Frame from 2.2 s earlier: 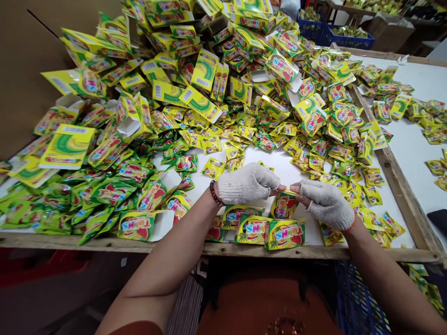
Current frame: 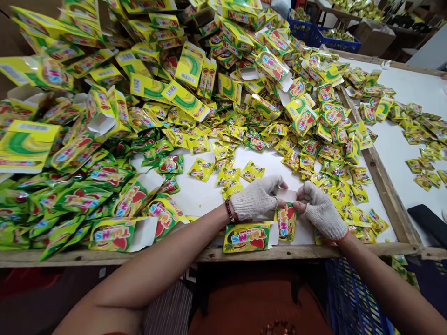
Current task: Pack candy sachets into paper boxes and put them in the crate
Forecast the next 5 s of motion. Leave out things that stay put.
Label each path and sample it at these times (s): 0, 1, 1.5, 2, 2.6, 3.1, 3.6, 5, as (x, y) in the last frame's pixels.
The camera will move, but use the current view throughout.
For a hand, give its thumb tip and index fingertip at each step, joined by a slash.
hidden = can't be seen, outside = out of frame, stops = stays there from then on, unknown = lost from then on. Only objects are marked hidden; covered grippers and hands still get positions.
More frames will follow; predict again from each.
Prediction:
yellow-green candy box: (247, 237) (247, 237) (247, 237) (293, 241) (303, 234) (297, 203) (295, 227) (291, 229)
left hand: (286, 204)/(285, 194) (288, 204)/(288, 208) (284, 223)/(278, 225) (277, 245)/(278, 225) (299, 242)/(302, 212) (299, 203)/(288, 189) (295, 208)/(292, 211) (282, 222)/(281, 213)
right hand: (292, 203)/(295, 200) (295, 204)/(297, 214) (295, 224)/(285, 221) unknown

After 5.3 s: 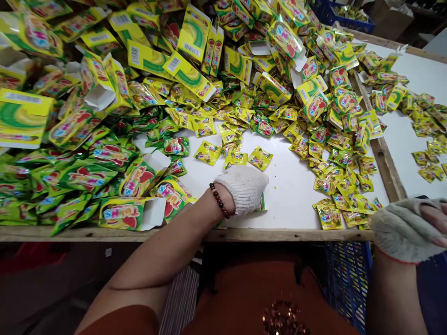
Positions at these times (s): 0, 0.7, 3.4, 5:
yellow-green candy box: (257, 201) (303, 198) hidden hidden
yellow-green candy box: (122, 213) (122, 213) hidden (296, 223)
left hand: (259, 202)/(257, 191) (301, 193)/(297, 180) unknown
right hand: (338, 193)/(336, 183) (311, 197)/(312, 188) (298, 212)/(299, 209) (304, 214)/(293, 212)

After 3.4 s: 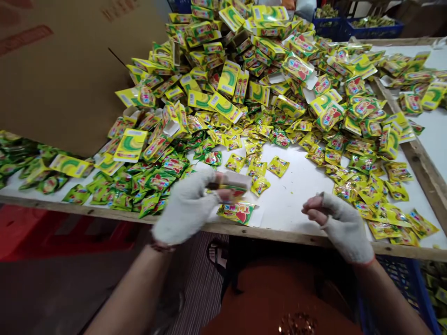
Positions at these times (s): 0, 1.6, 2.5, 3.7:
yellow-green candy box: (209, 194) (209, 194) (232, 187) (294, 212)
right hand: (309, 213)/(312, 211) (315, 215)/(305, 213) (432, 218)/(381, 229) (302, 207)/(306, 197)

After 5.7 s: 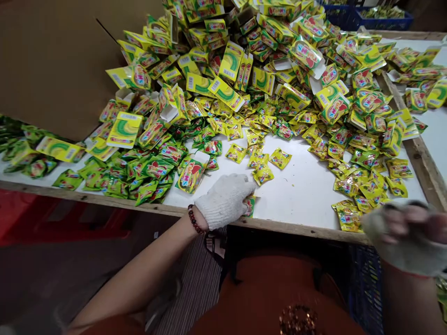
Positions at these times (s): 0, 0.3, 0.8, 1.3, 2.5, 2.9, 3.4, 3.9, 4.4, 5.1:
yellow-green candy box: (246, 205) (256, 199) (291, 201) (287, 205) hidden hidden hidden hidden hidden hidden
yellow-green candy box: (191, 174) (191, 174) (191, 174) (191, 174) (205, 165) (234, 179) (294, 202) (291, 205) (292, 209) (296, 209)
left hand: (246, 200)/(249, 197) (256, 200)/(257, 193) (287, 199)/(272, 186) (282, 197)/(277, 180) (223, 167)/(218, 152) (246, 187)/(233, 179) (287, 198)/(288, 186) (287, 194)/(287, 184) (290, 196)/(292, 196) (290, 211)/(301, 207)
right hand: (414, 220)/(376, 222) (310, 211)/(305, 214) (296, 203)/(294, 190) (295, 198)/(290, 185) unknown

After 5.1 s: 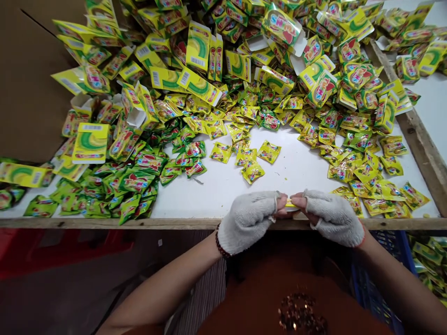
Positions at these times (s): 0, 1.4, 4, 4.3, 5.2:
left hand: (282, 210)/(293, 205) (235, 137)/(227, 126) (244, 141)/(246, 137) (211, 111)/(221, 128) (293, 161)/(284, 141)

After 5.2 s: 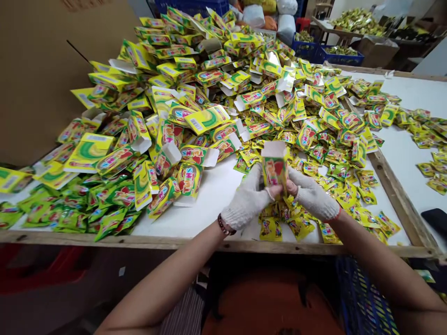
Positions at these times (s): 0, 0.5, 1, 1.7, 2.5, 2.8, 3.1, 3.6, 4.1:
yellow-green candy box: (275, 171) (266, 184) (265, 192) (281, 188) (283, 185) (282, 184) (280, 180) hidden hidden
yellow-green candy box: hidden (218, 168) (218, 168) (218, 168) (218, 168) (218, 168) (218, 168) (222, 166) (272, 181)
handful of yellow candy sachets: hidden hidden (307, 169) (297, 170) (291, 171) (291, 170) (287, 170) (282, 182) (292, 172)
left hand: (284, 186)/(277, 168) (267, 190)/(257, 195) (264, 173)/(267, 177) (282, 181)/(274, 179) (290, 183)/(282, 182) (291, 176)/(286, 176) (290, 178)/(279, 178) (219, 171)/(220, 166) (269, 190)/(268, 167)
right hand: (284, 182)/(271, 165) (294, 194)/(279, 186) (309, 165)/(313, 165) (303, 168)/(302, 165) (294, 163)/(298, 171) (295, 161)/(297, 169) (286, 169)/(290, 166) (279, 181)/(278, 178) (286, 169)/(288, 170)

